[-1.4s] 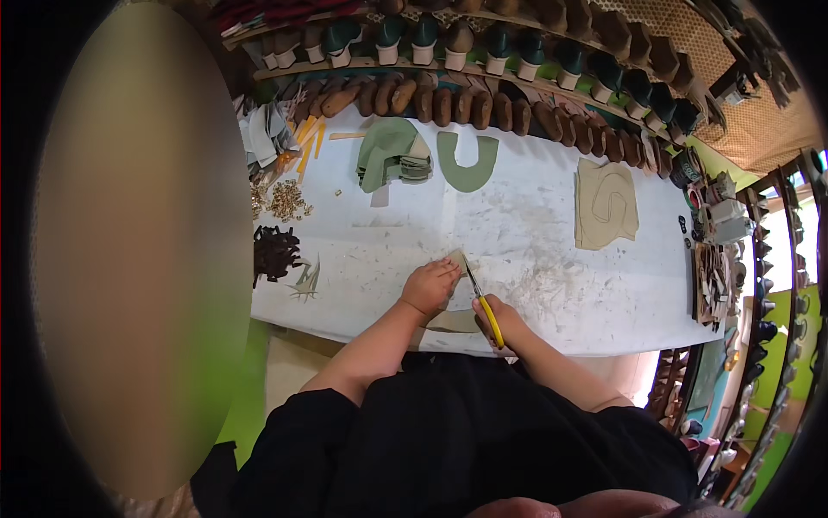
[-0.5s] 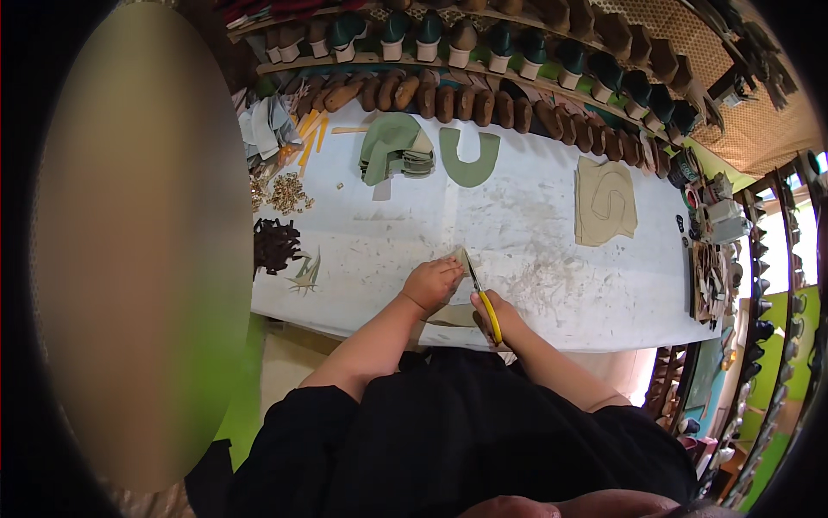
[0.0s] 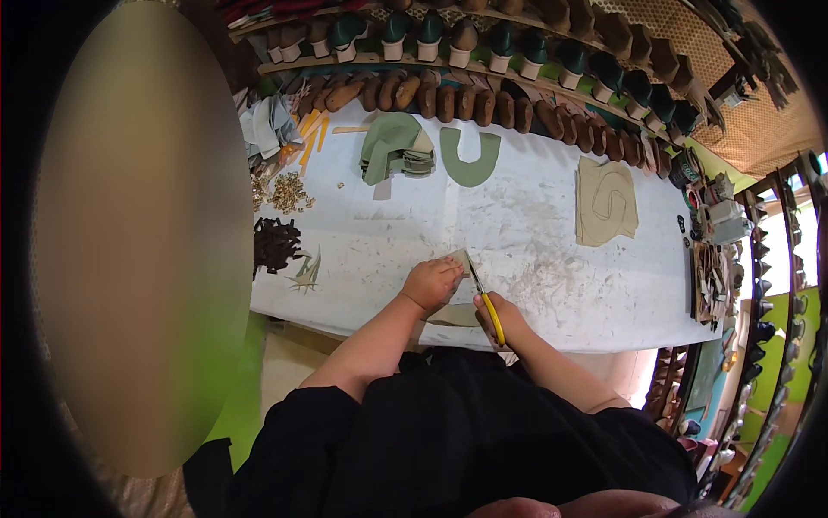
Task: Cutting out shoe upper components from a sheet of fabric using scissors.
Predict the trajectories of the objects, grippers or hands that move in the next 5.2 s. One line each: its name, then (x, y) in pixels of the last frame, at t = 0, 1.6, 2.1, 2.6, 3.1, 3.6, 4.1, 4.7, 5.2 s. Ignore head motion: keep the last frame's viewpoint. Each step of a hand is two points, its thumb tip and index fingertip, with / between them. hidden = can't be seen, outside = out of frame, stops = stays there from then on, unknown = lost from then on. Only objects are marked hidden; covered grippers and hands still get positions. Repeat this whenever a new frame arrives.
scissors with yellow and red handles: (484, 298) (485, 288) (491, 289) (496, 283) (498, 283) (529, 264) (563, 288) (572, 275) (572, 275)
left hand: (454, 278)/(461, 270) (454, 281)/(460, 274) (453, 280)/(460, 274) (454, 282)/(460, 276) (452, 283)/(460, 276) (461, 284)/(465, 272) (467, 269)/(469, 254) (463, 255)/(466, 248) (479, 261)/(479, 248)
right hand: (475, 298)/(484, 307) (476, 286)/(484, 305) (482, 292)/(492, 303) (487, 286)/(497, 299) (490, 286)/(499, 290) (524, 268)/(532, 269) (567, 306)/(586, 283) stops

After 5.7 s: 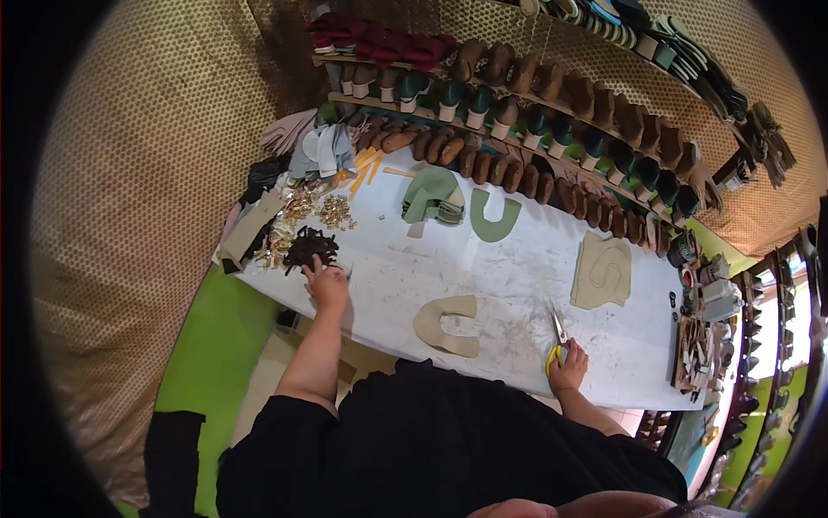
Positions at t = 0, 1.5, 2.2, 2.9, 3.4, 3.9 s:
scissors with yellow and red handles: (560, 341) (560, 341) (560, 341) (560, 341) (560, 341) (541, 354)
U-shaped beige fabric piece: (432, 324) (460, 316) (477, 307) (454, 292) (455, 294) hidden
left hand: (342, 279)/(341, 273) (447, 295)/(443, 290) (469, 285)/(468, 271) (437, 315)/(431, 316) (440, 330)/(432, 300) unknown
right hand: (556, 360)/(573, 339) (582, 355)/(595, 334) (584, 354)/(595, 333) (585, 356)/(596, 333) (587, 357)/(598, 333) (546, 360)/(547, 358)

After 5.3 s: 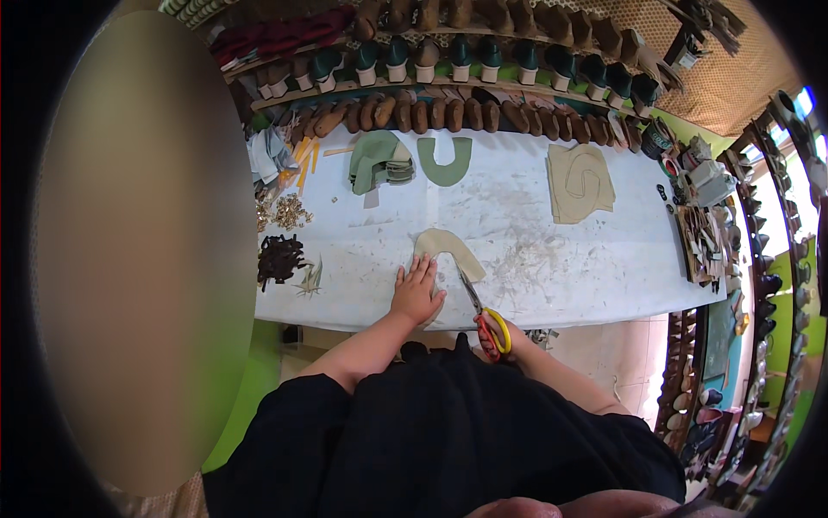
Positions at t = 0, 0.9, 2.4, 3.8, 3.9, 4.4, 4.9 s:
left hand: (442, 293)/(433, 262) (459, 288)/(459, 284) (442, 287)/(440, 255) unknown

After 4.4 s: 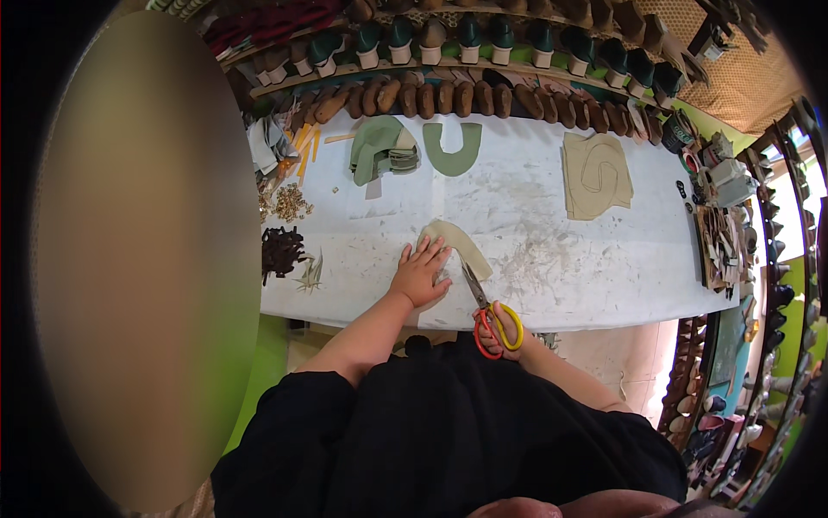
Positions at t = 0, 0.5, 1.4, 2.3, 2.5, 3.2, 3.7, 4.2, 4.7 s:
scissors with yellow and red handles: (486, 310) (485, 310) (486, 303) (493, 317) (537, 298) (574, 283) stops
U-shaped beige fabric piece: hidden hidden hidden (452, 241) (451, 239) (440, 243) (485, 225) (464, 275) (465, 271)
right hand: (497, 299)/(476, 318) (493, 302)/(475, 319) (495, 293)/(474, 313) (496, 316)/(487, 325) (537, 302)/(528, 306) (577, 275)/(562, 288) (568, 268)/(553, 283) (570, 271)/(557, 284) (576, 275)/(561, 286)

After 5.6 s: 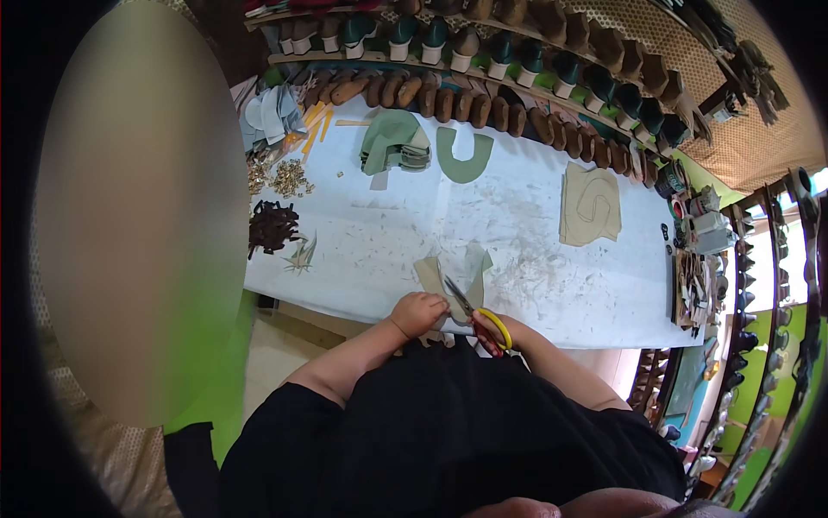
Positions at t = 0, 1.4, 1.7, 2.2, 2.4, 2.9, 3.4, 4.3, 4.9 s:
scissors with yellow and red handles: (474, 315) (461, 331) (465, 327) (460, 330) (456, 336) (451, 330) (450, 328) (441, 300) (439, 286)
U-shaped beige fabric piece: (455, 298) (447, 310) (449, 310) (440, 311) (426, 321) (419, 321) (424, 318) (407, 298) (410, 295)
left hand: (444, 312)/(443, 308) (413, 309)/(403, 277) (428, 305)/(419, 287) (420, 306)/(410, 307) (406, 320)/(395, 322) (397, 327)/(381, 325) (386, 314)/(375, 306) (380, 282)/(355, 258) (392, 282)/(373, 258)
right hand: (474, 311)/(474, 326) (466, 330)/(458, 341) (469, 327)/(460, 339) (462, 336)/(462, 343) (457, 342)/(461, 346) (451, 338)/(455, 341) (449, 340)/(454, 331) (437, 315)/(448, 294) (435, 299)/(451, 283)

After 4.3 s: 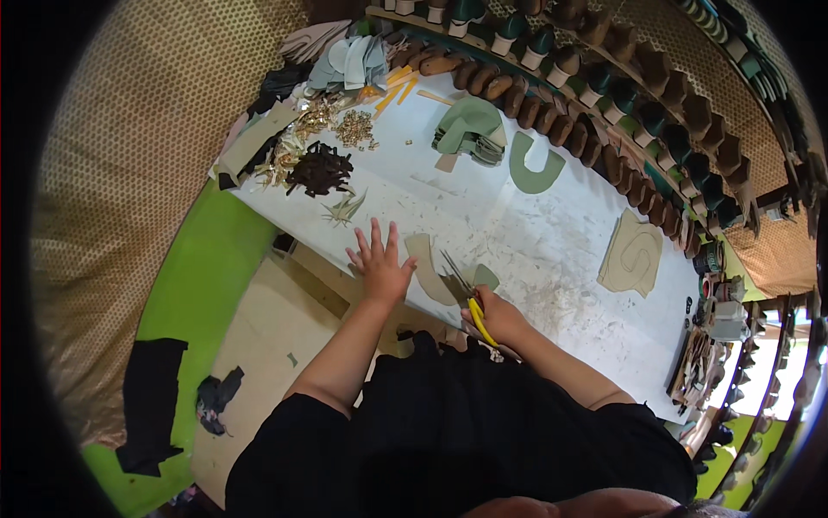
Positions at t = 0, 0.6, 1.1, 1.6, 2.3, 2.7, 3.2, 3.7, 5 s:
scissors with yellow and red handles: (471, 298) (472, 283) (532, 275) (556, 283) (575, 290) (577, 292) (647, 268) (658, 261) (672, 283)
U-shaped beige fabric piece: (437, 285) (441, 283) (443, 279) (443, 276) (561, 358) (558, 356) (618, 361) (631, 333) (688, 352)
left hand: (415, 261)/(398, 228) (425, 265)/(413, 235) (418, 254)/(407, 232) (410, 241)/(405, 230) (545, 312)/(539, 311) (556, 310)/(552, 304) (579, 304)/(631, 277) (596, 299)/(634, 288) (644, 317)/(690, 245)
right hand: (463, 312)/(478, 295) (466, 295)/(484, 285) (522, 290)/(536, 278) (546, 299)/(556, 287) (554, 307)/(584, 268) (567, 311)/(595, 275) (625, 286)/(649, 249) (638, 277)/(659, 246) (643, 297)/(663, 259)

